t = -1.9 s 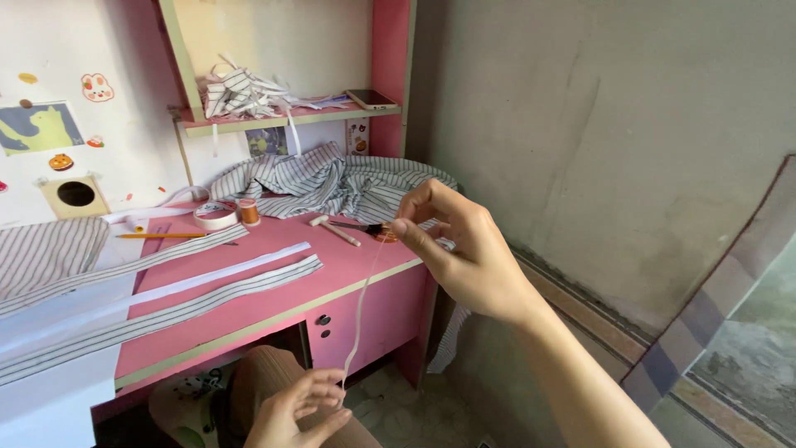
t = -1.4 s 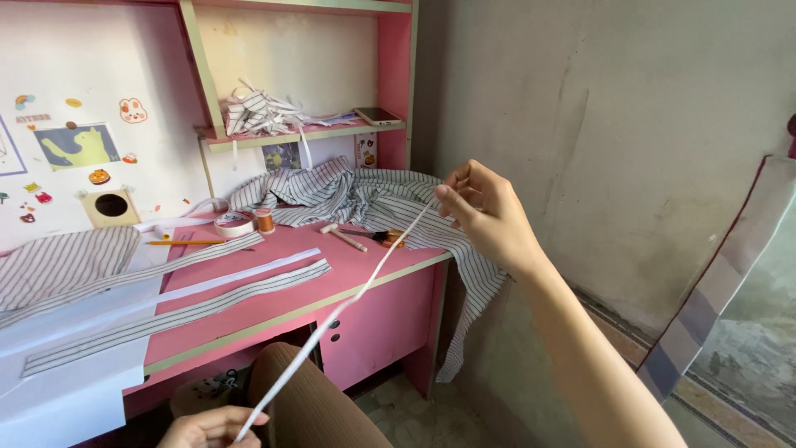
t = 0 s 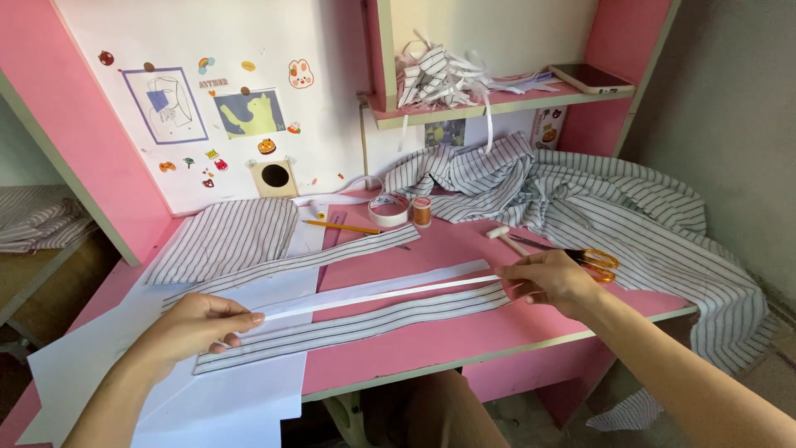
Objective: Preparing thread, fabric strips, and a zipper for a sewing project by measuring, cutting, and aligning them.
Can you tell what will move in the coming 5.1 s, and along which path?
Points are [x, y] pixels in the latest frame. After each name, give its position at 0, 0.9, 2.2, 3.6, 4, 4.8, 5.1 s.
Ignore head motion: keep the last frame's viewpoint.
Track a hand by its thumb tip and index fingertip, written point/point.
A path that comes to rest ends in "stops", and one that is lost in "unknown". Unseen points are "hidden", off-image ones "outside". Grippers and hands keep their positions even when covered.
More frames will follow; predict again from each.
narrow white adhesive tape strip: [379, 296] [399, 407] outside [456, 326] [465, 324] [443, 420] [466, 437]
long striped fabric strip: [361, 326] [355, 331] [403, 312] [454, 438] [458, 446] [455, 440] outside
right hand: [497, 272]/[500, 278] [464, 301]/[466, 352] [552, 241]/[545, 242] [481, 322]/[441, 319] [473, 325]/[439, 326] [479, 324]/[455, 327] [512, 319]/[492, 324]

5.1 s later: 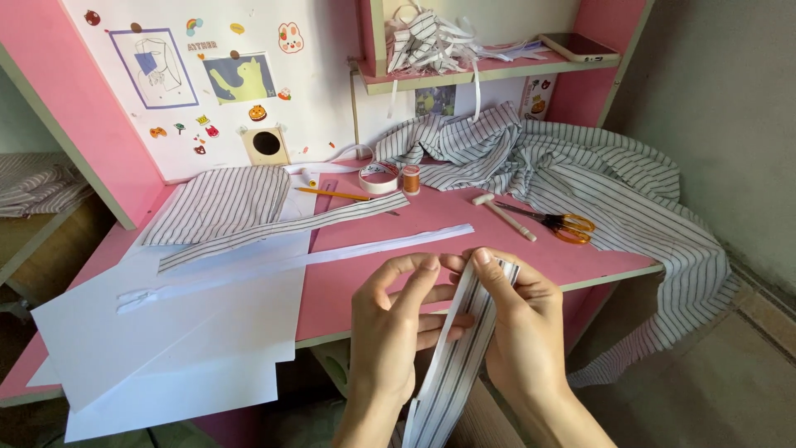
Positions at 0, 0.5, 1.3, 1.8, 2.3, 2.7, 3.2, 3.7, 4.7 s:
narrow white adhesive tape strip: [437, 355] [494, 287] [489, 288] [445, 348] [439, 359] [441, 363] [488, 293] [531, 316] [584, 365]
long striped fabric strip: [450, 380] [480, 371] [468, 385] [449, 385] [449, 386] [456, 386] [469, 367] [517, 381] [584, 400]
left hand: [440, 262]/[443, 267] [492, 299]/[470, 286] [478, 301]/[491, 310] [462, 300]/[471, 311] [465, 309]/[468, 316] [470, 315]/[474, 327] [475, 314]/[483, 333] [524, 332]/[521, 374] [548, 379]/[534, 405]
right hand: [479, 255]/[463, 261] [533, 232]/[521, 239] [518, 240]/[503, 246] [485, 248]/[452, 259] [512, 238]/[470, 244] [516, 241]/[477, 247] [533, 237]/[493, 232] [547, 274]/[529, 272] [723, 297]/[671, 301]

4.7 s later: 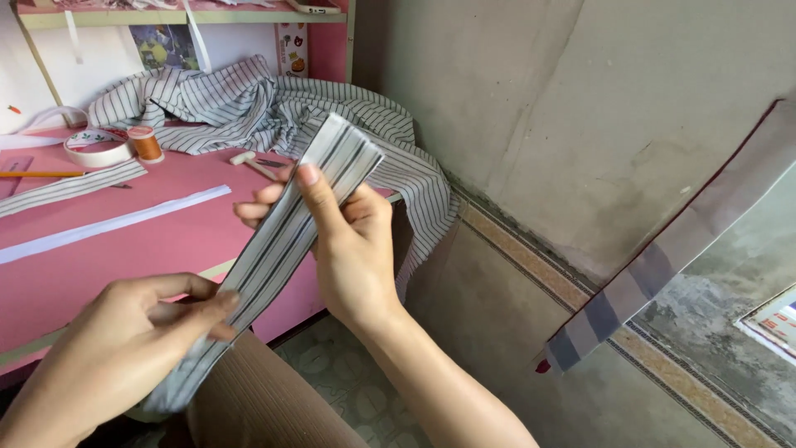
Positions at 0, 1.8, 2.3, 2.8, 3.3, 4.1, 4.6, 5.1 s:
narrow white adhesive tape strip: [239, 268] [110, 305] [47, 318] [65, 318] [68, 315] [100, 289] [81, 249] [106, 243]
long striped fabric strip: [243, 299] [163, 246] [96, 272] [109, 287] [114, 280] [142, 267] [105, 263] [122, 259]
left hand: [234, 296]/[232, 326] [43, 410]/[35, 362] [78, 180]/[3, 258] [109, 228]/[131, 225] [116, 252]/[122, 273] [132, 297]/[144, 285] [57, 274]/[57, 246] [92, 303]/[88, 273]
right hand: [301, 170]/[277, 186] [181, 99]/[159, 105] [69, 87]/[46, 99] [74, 65]/[61, 78] [95, 57]/[73, 66] [146, 68]/[131, 76] [111, 191]/[86, 223] [132, 203]/[110, 234]

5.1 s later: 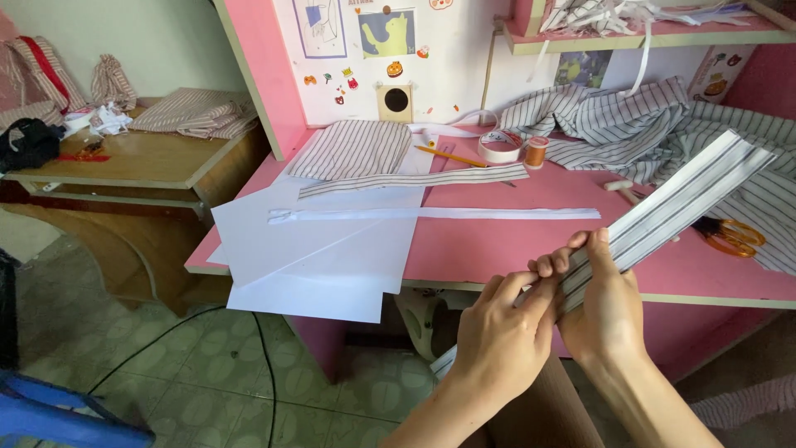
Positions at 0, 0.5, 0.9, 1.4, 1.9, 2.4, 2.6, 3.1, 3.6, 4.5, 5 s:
narrow white adhesive tape strip: [572, 255] [558, 271] [553, 280] [554, 286] [556, 290] [566, 282] [571, 278] [602, 248] [584, 228] [560, 217] [560, 216]
long striped fabric strip: [578, 274] [601, 240] [593, 252] [597, 249] [587, 269] [597, 270] [603, 268] [642, 247] [596, 236] [570, 222] [567, 222]
left hand: [546, 299]/[555, 275] [549, 279]/[552, 272] [551, 301]/[539, 289] [544, 298]/[521, 313] [548, 324]/[552, 316] [540, 347]/[534, 344] [543, 349]/[544, 352] [518, 293]/[525, 281] [457, 251]/[491, 235] [493, 225]/[494, 231] [486, 216]/[479, 206]
right hand: [601, 227]/[573, 248] [591, 218]/[564, 239] [585, 218]/[555, 234] [592, 213]/[569, 234] [594, 206]/[574, 231] [613, 196]/[591, 220] [630, 192]/[605, 213] [708, 183]/[673, 198] [688, 200]/[750, 209] [514, 240]/[514, 228] [513, 240]/[512, 227]

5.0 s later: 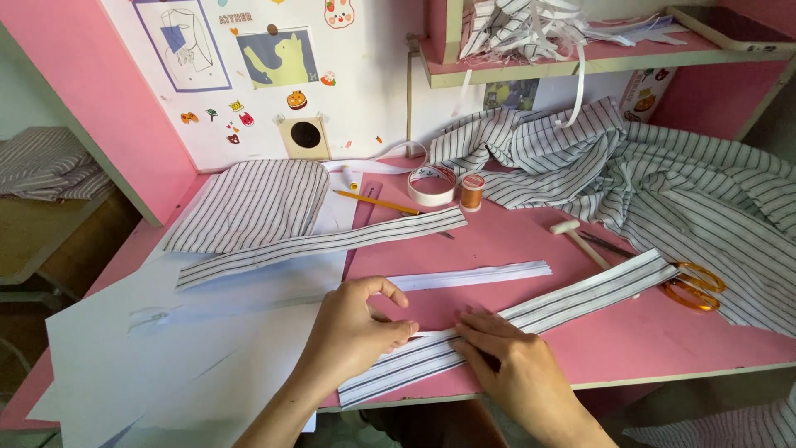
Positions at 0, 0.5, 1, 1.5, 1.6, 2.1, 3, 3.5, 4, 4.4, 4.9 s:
narrow white adhesive tape strip: [510, 316] [508, 307] [504, 307] [502, 311] [502, 313] [499, 313] [497, 311] stops
long striped fabric strip: [520, 325] [519, 316] [514, 317] [512, 321] [512, 323] [511, 323] [506, 323] [501, 320] [508, 320] [505, 319] [499, 320]
left hand: [415, 330]/[404, 313] [407, 337]/[383, 316] [394, 340]/[385, 322] [398, 345]/[379, 332] [401, 346]/[373, 341] [398, 355]/[364, 356] [361, 363]/[334, 340] [376, 341]/[347, 325] [397, 320]/[344, 306] [360, 359]/[328, 335] [358, 364]/[331, 344]
right hand: [455, 348]/[452, 327] [446, 354]/[441, 326] [431, 386]/[430, 332] [430, 384]/[413, 338] [430, 386]/[412, 339] [428, 388]/[409, 341] [416, 400]/[394, 342] [375, 426]/[357, 375] [377, 435]/[360, 376] [379, 433]/[384, 343] [372, 428]/[384, 338]

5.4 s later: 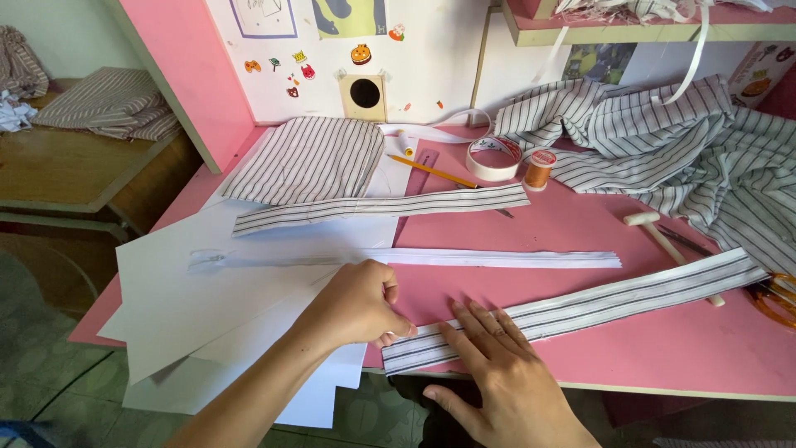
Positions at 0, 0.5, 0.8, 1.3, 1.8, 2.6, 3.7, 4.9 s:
narrow white adhesive tape strip: [572, 295] [569, 298] [569, 299] [573, 312] [591, 329] [595, 321] [606, 324] [619, 334]
long striped fabric strip: [576, 310] [573, 313] [573, 314] [579, 328] [596, 346] [599, 337] [612, 342] [626, 354]
left hand: [412, 337]/[387, 309] [414, 340]/[379, 324] [412, 343]/[374, 323] [380, 343]/[350, 330] [379, 367]/[380, 378] [377, 353]/[381, 359] [385, 368]/[393, 367] [382, 351]/[365, 328]
right hand: [424, 393]/[438, 319] [410, 400]/[420, 319] [405, 407]/[412, 325] [410, 415]/[409, 341] [416, 400]/[414, 355] [421, 381]/[405, 359] [401, 432]/[397, 378] [401, 421]/[393, 366]

